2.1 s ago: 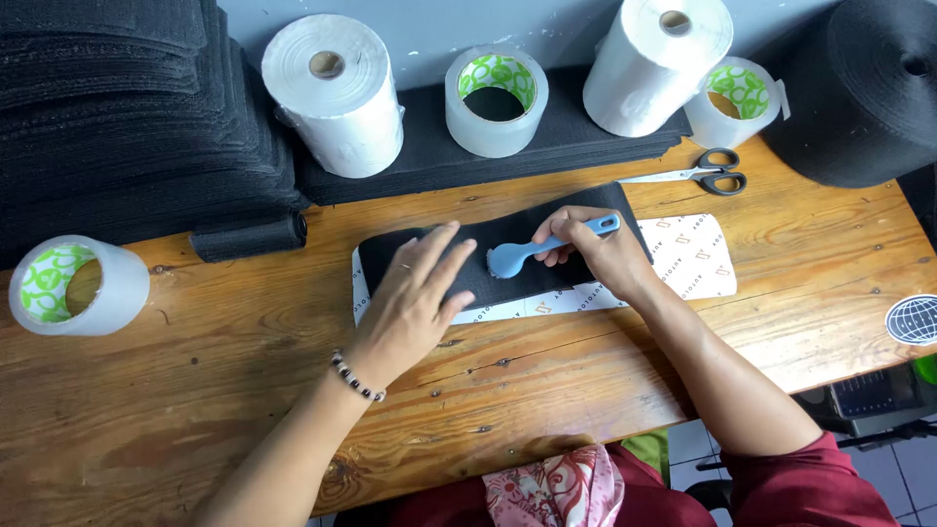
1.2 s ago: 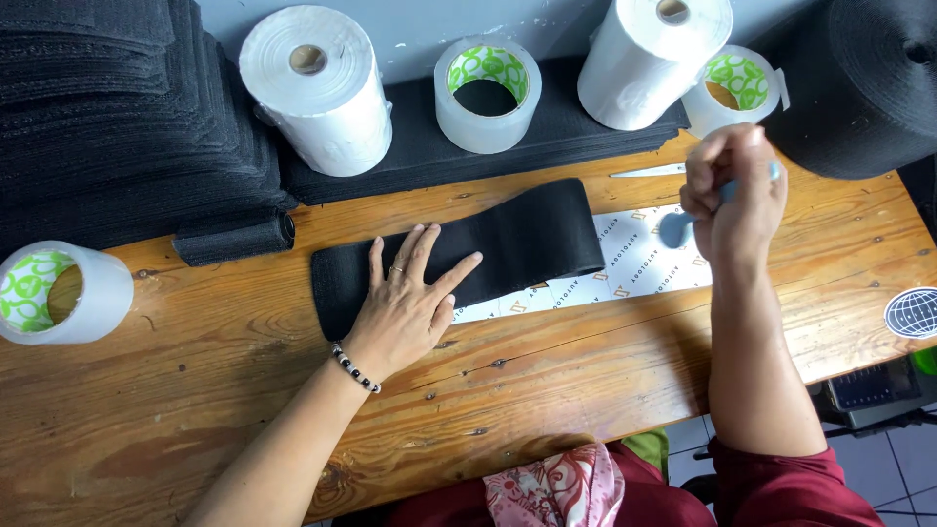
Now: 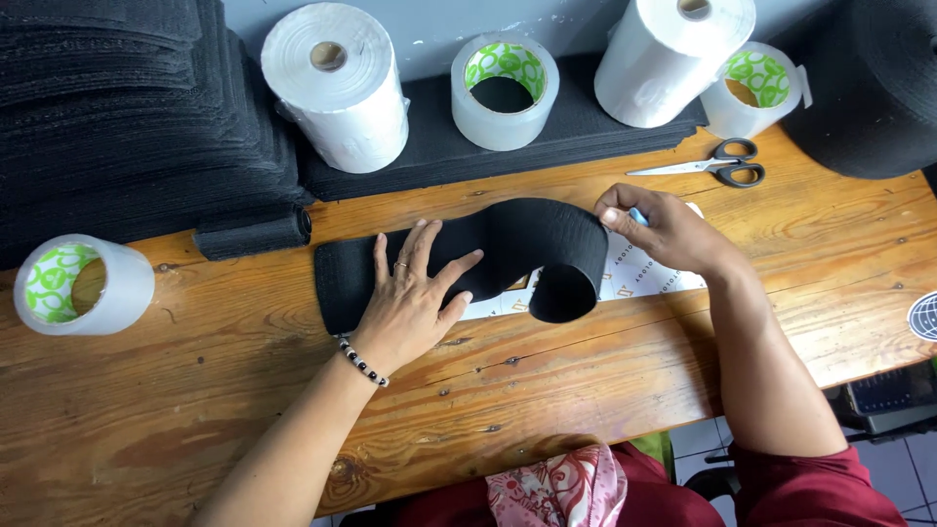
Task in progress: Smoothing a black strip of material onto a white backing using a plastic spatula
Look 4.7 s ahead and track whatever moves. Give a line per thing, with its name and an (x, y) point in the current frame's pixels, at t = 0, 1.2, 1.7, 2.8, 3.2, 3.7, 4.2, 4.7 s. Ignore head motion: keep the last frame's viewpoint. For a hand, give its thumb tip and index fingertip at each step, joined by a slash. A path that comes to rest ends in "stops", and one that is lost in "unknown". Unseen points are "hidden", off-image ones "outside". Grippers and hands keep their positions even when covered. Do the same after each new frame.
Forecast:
light blue plastic brush: (640, 218) (728, 224) (719, 222) (677, 226) (653, 222) (646, 232) (683, 185) (608, 199)
black fabric strip: (466, 256) (476, 272) (476, 283) (452, 298) (455, 298) (462, 300) (453, 295) (453, 297)
white printed backing card: (515, 300) (488, 317) (495, 326) (446, 318) (425, 323) (418, 326) (407, 322) (406, 317)
left hand: (466, 296)/(477, 254) (435, 304)/(459, 253) (492, 326)/(490, 264) (492, 341)/(469, 273) (526, 332)/(512, 260) (554, 319)/(553, 257) (540, 304)/(548, 252) (539, 307)/(548, 253)
right hand: (602, 211)/(600, 220) (628, 237)/(658, 224) (624, 239)/(642, 202) (595, 240)/(600, 193) (571, 232)/(576, 189) (562, 242)/(563, 202) (690, 129)/(666, 154) (625, 169)/(610, 200)

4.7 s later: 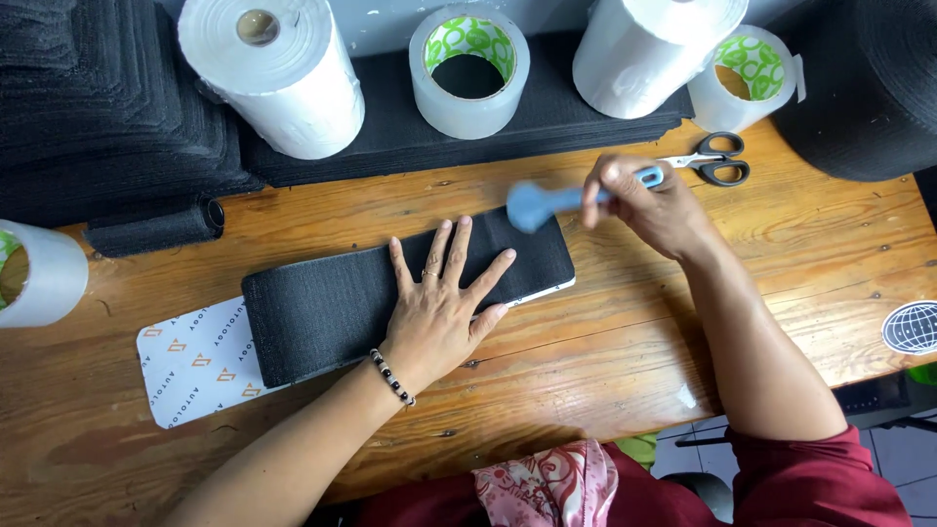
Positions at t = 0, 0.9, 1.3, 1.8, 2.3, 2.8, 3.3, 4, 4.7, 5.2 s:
light blue plastic brush: (580, 196) (585, 221) (585, 252) (585, 233) (580, 200) (585, 186) (561, 197) (556, 210) (607, 179) (608, 176)
right hand: (598, 164)/(583, 196) (606, 166)/(595, 212) (585, 195)/(592, 241) (594, 174)/(593, 223) (613, 147)/(594, 190) (622, 135)/(601, 178) (591, 153)/(571, 188) (582, 162)/(568, 204) (644, 122)/(623, 166) (646, 118)/(622, 163)

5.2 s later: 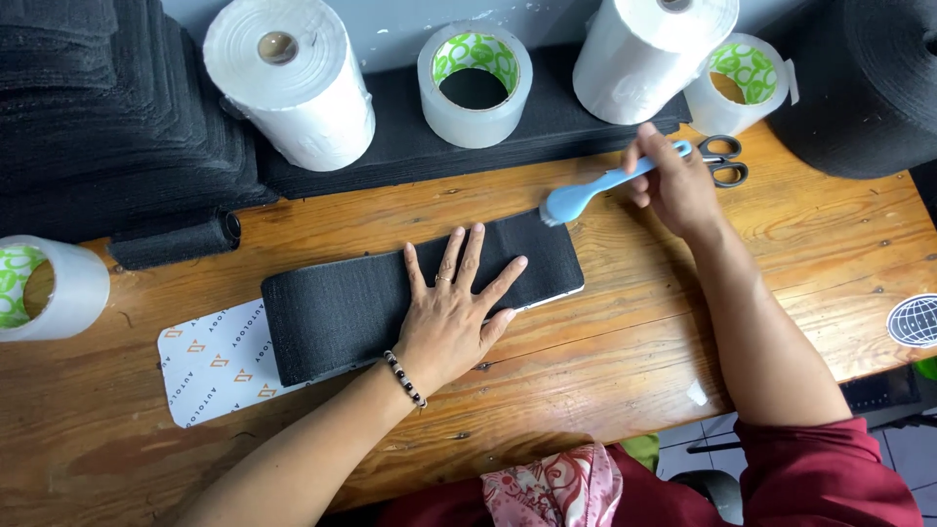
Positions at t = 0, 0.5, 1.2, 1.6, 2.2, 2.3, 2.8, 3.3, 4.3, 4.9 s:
light blue plastic brush: (611, 180) (598, 191) (590, 224) (594, 235) (567, 208) (577, 194) (573, 186) (573, 188) (579, 189) (558, 199)
left hand: (511, 311)/(526, 259) (511, 312)/(526, 260) (511, 311)/(525, 257) (512, 312)/(525, 258) (512, 311)/(526, 257) (511, 311)/(524, 257) (511, 312)/(525, 258) (510, 313)/(523, 256) (511, 313)/(503, 245) (511, 313)/(503, 245)
right hand: (645, 124)/(624, 167) (630, 133)/(607, 179) (604, 159)/(596, 211) (599, 174)/(598, 223) (591, 157)/(575, 202) (608, 145)/(587, 186) (606, 146)/(581, 179) (605, 146)/(578, 176) (610, 141)/(585, 180) (587, 158)/(564, 192)

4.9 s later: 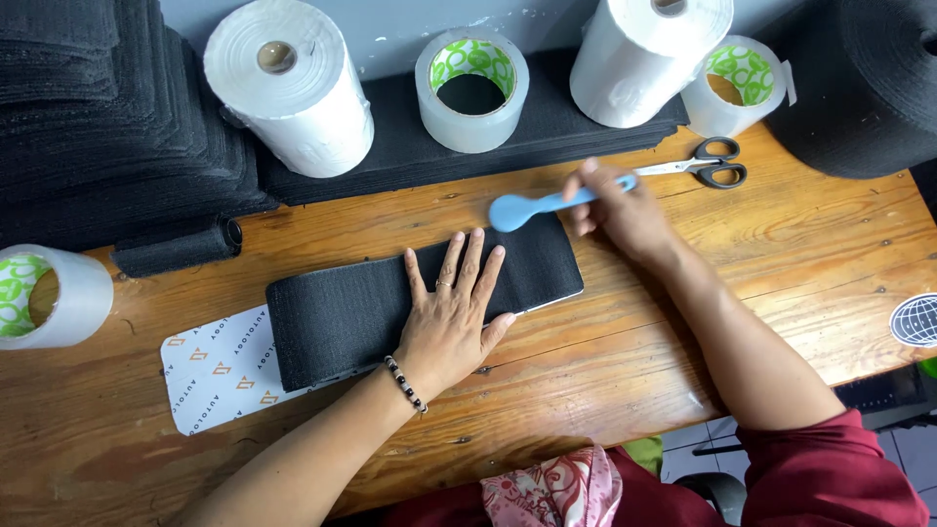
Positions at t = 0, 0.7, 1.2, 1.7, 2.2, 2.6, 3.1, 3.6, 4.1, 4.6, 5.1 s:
light blue plastic brush: (556, 202) (584, 201) (577, 219) (574, 247) (579, 260) (595, 195) (577, 193) (589, 187) (595, 190) (604, 182) (580, 200)
black fabric strip: (426, 302) (424, 301) (425, 302) (424, 301) (424, 300) (427, 296) (428, 294) (432, 294) (435, 292) (437, 290) (445, 289)
right hand: (585, 161)/(563, 195) (610, 144)/(591, 189) (595, 158)/(581, 208) (577, 191)/(578, 240) (570, 203)/(578, 254) (627, 141)/(599, 186) (611, 145)/(581, 181) (624, 138)/(595, 177) (629, 136)/(604, 180) (638, 128)/(613, 171) (608, 150)/(585, 191)

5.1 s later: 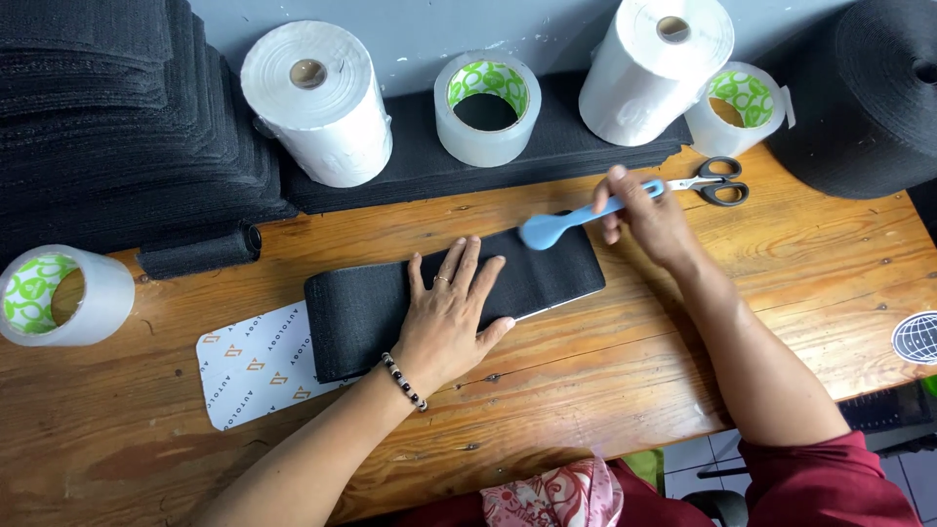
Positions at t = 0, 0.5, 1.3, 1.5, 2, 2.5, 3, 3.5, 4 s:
light blue plastic brush: (587, 214) (597, 209) (633, 187) (586, 215) (577, 215) (582, 213) (607, 197) (651, 180) (604, 210)
black fabric strip: (455, 297) (465, 292) (471, 290) stops
white printed backing card: (401, 324) (411, 317) (422, 310) (422, 308) (427, 305) stops
right hand: (615, 166)/(593, 205) (627, 158)/(606, 197) (667, 135)/(643, 174) (609, 164)/(590, 206) (602, 173)/(581, 206) (605, 169)/(584, 207) (639, 149)/(614, 186) (683, 124)/(662, 164) (629, 156)/(612, 196)

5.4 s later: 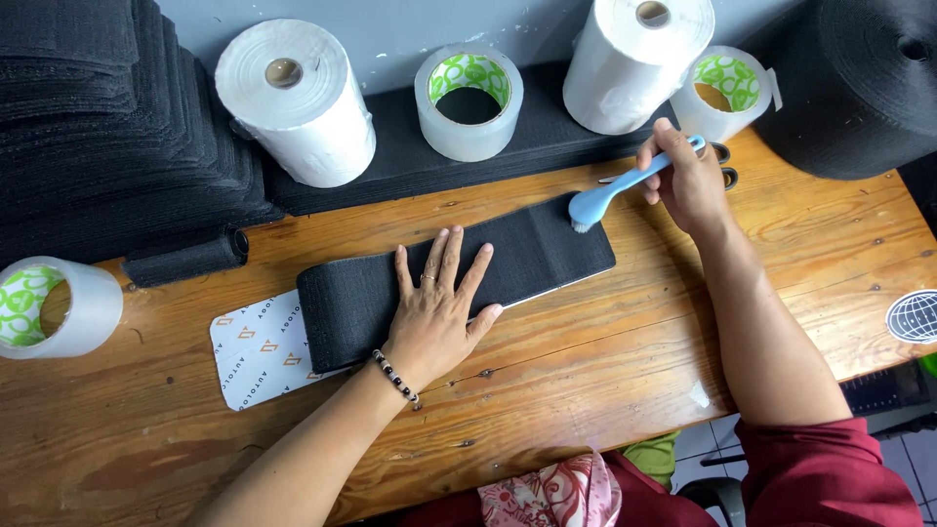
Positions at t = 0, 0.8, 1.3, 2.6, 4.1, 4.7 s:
light blue plastic brush: (632, 179) (586, 191) (596, 184) (623, 197) (622, 167) (624, 171)
right hand: (659, 118)/(637, 161) (611, 144)/(589, 181) (621, 138)/(598, 174) (641, 138)/(622, 182) (656, 118)/(629, 153) (655, 122)/(629, 154)

